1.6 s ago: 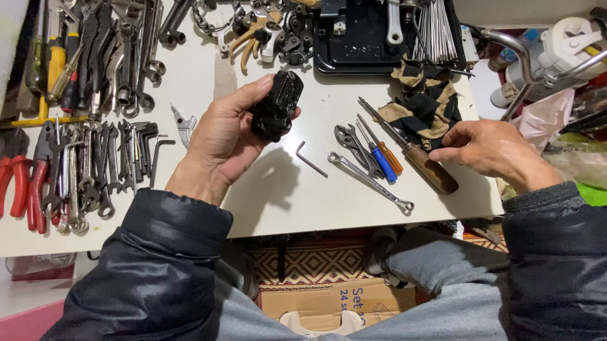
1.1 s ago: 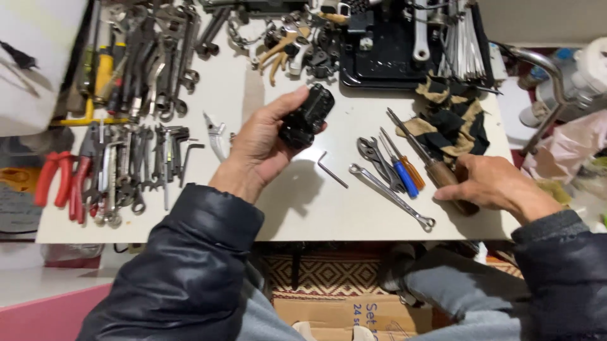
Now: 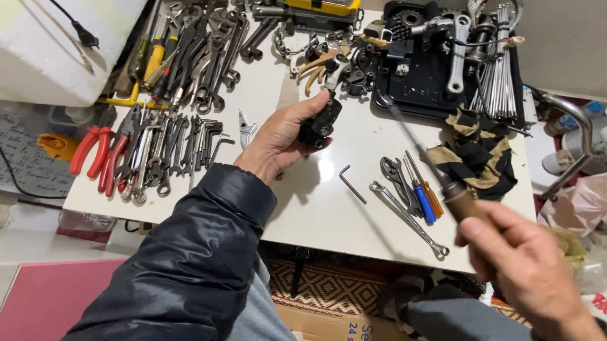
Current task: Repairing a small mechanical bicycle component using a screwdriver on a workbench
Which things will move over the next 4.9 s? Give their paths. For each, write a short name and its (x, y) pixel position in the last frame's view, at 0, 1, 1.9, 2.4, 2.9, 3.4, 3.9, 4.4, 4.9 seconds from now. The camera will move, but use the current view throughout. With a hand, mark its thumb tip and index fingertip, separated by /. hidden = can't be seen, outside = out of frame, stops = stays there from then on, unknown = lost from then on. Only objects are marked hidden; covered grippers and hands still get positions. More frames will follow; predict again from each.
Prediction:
black bicycle component: (321, 123) (322, 123) (317, 116) (312, 127) (306, 139) (299, 145) (293, 142) (295, 136) (302, 140)
wooden-handled screwdriver: (451, 189) (404, 199) (403, 203) (403, 221) (401, 215) (399, 215) (397, 208) (386, 217) (385, 216)
left hand: (326, 95)/(329, 106) (332, 108)/(328, 91) (331, 108)/(331, 84) (334, 121)/(334, 113) (329, 136)/(327, 127) (325, 140)/(322, 136) (316, 123)/(311, 133) (303, 98)/(313, 114) (316, 108)/(317, 122)
right hand: (469, 228)/(457, 222) (427, 223)/(413, 232) (430, 230)/(405, 223) (430, 237)/(395, 239) (406, 244)/(413, 205) (427, 247)/(419, 206) (415, 241)/(410, 202) (409, 250)/(400, 212) (410, 246)/(396, 211)

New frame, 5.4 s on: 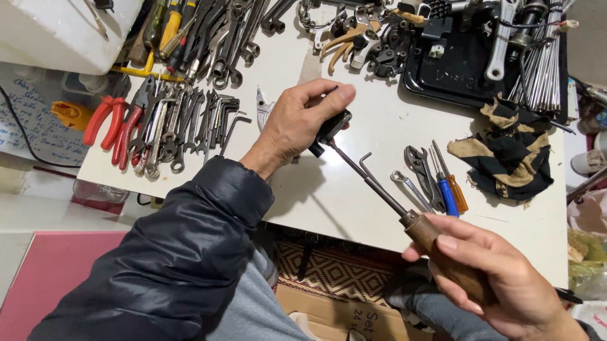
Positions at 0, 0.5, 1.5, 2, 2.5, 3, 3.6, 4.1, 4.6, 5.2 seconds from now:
black bicycle component: (330, 125) (330, 128) (317, 116) (308, 111) (299, 112) (302, 113) (301, 114) (304, 115) stops
wooden-handled screwdriver: (409, 219) (406, 229) (406, 200) (406, 177) (402, 160) (407, 157) (403, 161) (405, 162) (407, 163) (411, 158)
left hand: (349, 91)/(354, 98) (344, 88)/(354, 101) (328, 69)/(336, 90) (315, 63)/(324, 86) (305, 71)/(314, 90) (308, 73)/(317, 91) (307, 75)/(315, 93) (312, 75)/(318, 93) stops
right hand: (443, 241)/(415, 226) (421, 267)/(415, 226) (423, 245)/(427, 198) (453, 208)/(458, 182) (455, 188)/(473, 155) (462, 183)/(482, 149) (448, 201)/(468, 153) (485, 165)/(470, 155) (489, 166)/(477, 151) (465, 186)/(486, 145)

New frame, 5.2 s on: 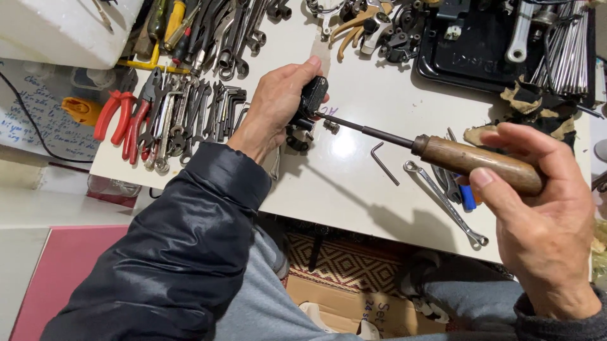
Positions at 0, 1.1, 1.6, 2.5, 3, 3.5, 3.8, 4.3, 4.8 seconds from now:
wooden-handled screwdriver: (420, 145) (422, 146) (418, 145) (406, 166) (404, 173) (406, 181) (410, 175) (410, 177) (414, 174)
left hand: (316, 58)/(324, 79) (317, 60)/(326, 82) (314, 60)/(322, 80) (320, 59)/(321, 83) (325, 67)/(325, 87) (322, 73)/(323, 77) (320, 74)/(325, 81) (328, 71)/(322, 81) (330, 70)/(323, 89)
right hand: (478, 173)/(502, 129) (499, 153)/(489, 136) (475, 177)/(495, 129) (429, 207)/(429, 170) (428, 208)/(420, 170) (435, 203)/(415, 177) (451, 193)/(426, 174) (451, 195)/(432, 171) (458, 181)/(439, 167)

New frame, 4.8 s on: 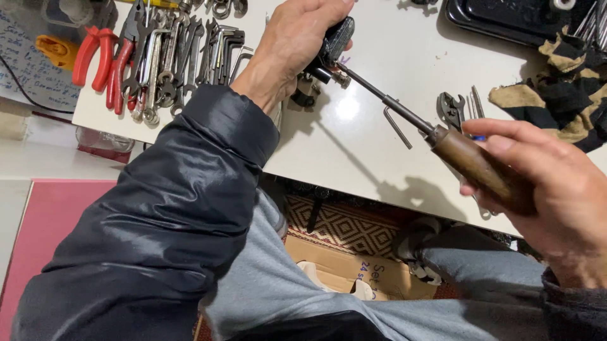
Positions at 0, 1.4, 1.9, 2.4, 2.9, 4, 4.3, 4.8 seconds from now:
black bicycle component: (333, 45) (333, 41) (331, 42) (330, 41) (332, 40) (329, 62) stops
wooden-handled screwdriver: (436, 135) (450, 110) (455, 108) (455, 103) (460, 102) (470, 101) (475, 103) (468, 105)
left hand: (350, 1)/(339, 27) outside/(343, 26) (365, 18)/(347, 27) (359, 12)/(343, 25) (358, 8)/(345, 24) (361, 51)/(350, 41) (353, 58)/(331, 54) (347, 57)/(339, 58)
right hand: (489, 145)/(466, 129) (525, 120)/(510, 112) (548, 108)/(525, 112) (531, 124)/(542, 97) (520, 137)/(552, 93) (538, 137)/(549, 93) (559, 128)/(560, 95) (535, 141)/(542, 100)

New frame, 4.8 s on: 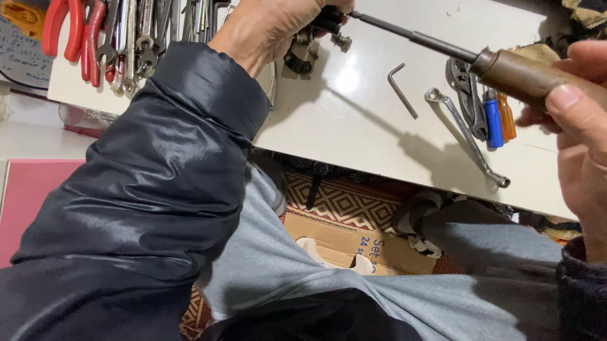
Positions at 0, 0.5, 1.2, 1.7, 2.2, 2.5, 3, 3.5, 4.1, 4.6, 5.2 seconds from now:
black bicycle component: (328, 17) (330, 16) (330, 15) (335, 5) outside outside (344, 7) outside (340, 2) (350, 5) (370, 5)
wooden-handled screwdriver: (484, 63) (493, 55) (481, 66) (468, 83) (463, 96) (474, 90) (488, 85) (503, 85) (427, 104) (436, 100) hidden
left hand: (347, 7)/(338, 8) (350, 2)/(342, 7) (345, 13)/(333, 10) (349, 12)/outside (353, 15)/outside (355, 10)/outside (359, 16)/outside (357, 8)/outside (359, 8)/outside (373, 9)/outside outside
right hand: (559, 100)/(571, 53) (572, 88)/(585, 45) (564, 94)/(571, 55) (523, 116)/(509, 82) (472, 130)/(480, 80) (480, 120)/(496, 68) (497, 93)/(510, 70) (500, 118)/(520, 83) (421, 118)/(442, 119) (422, 103)/(447, 94) (395, 16)/(388, 35)

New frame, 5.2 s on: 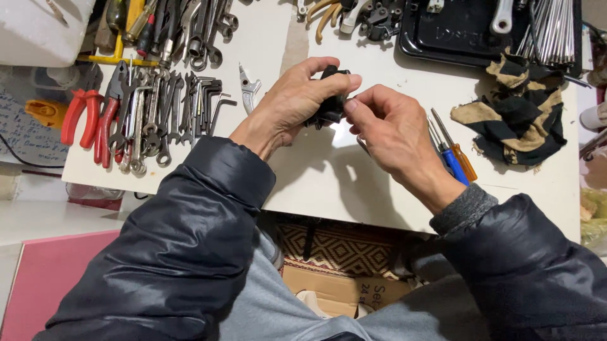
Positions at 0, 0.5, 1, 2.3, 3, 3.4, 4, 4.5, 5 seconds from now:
black bicycle component: (332, 97) (324, 96) (283, 78) (299, 85) (290, 88) (291, 84) (297, 89) (298, 89) (302, 79)
wooden-handled screwdriver: hidden hidden hidden (395, 145) (414, 129) (404, 156) (406, 159) (409, 149) (408, 151)
left hand: (358, 79)/(341, 62) (345, 67)/(333, 61) (290, 43)/(288, 53) (312, 62)/(307, 45) (307, 65)/(311, 61) (305, 57)/(314, 51) (315, 75)/(316, 55) (320, 89)/(324, 60) (335, 99)/(325, 61)
right hand: (351, 104)/(348, 117) (346, 111)/(343, 114) (316, 127)/(320, 136) (375, 145)/(398, 142) (414, 140)/(412, 126) (414, 162)/(395, 150) (423, 163)/(397, 150) (407, 173)/(405, 138) (404, 173)/(406, 135)

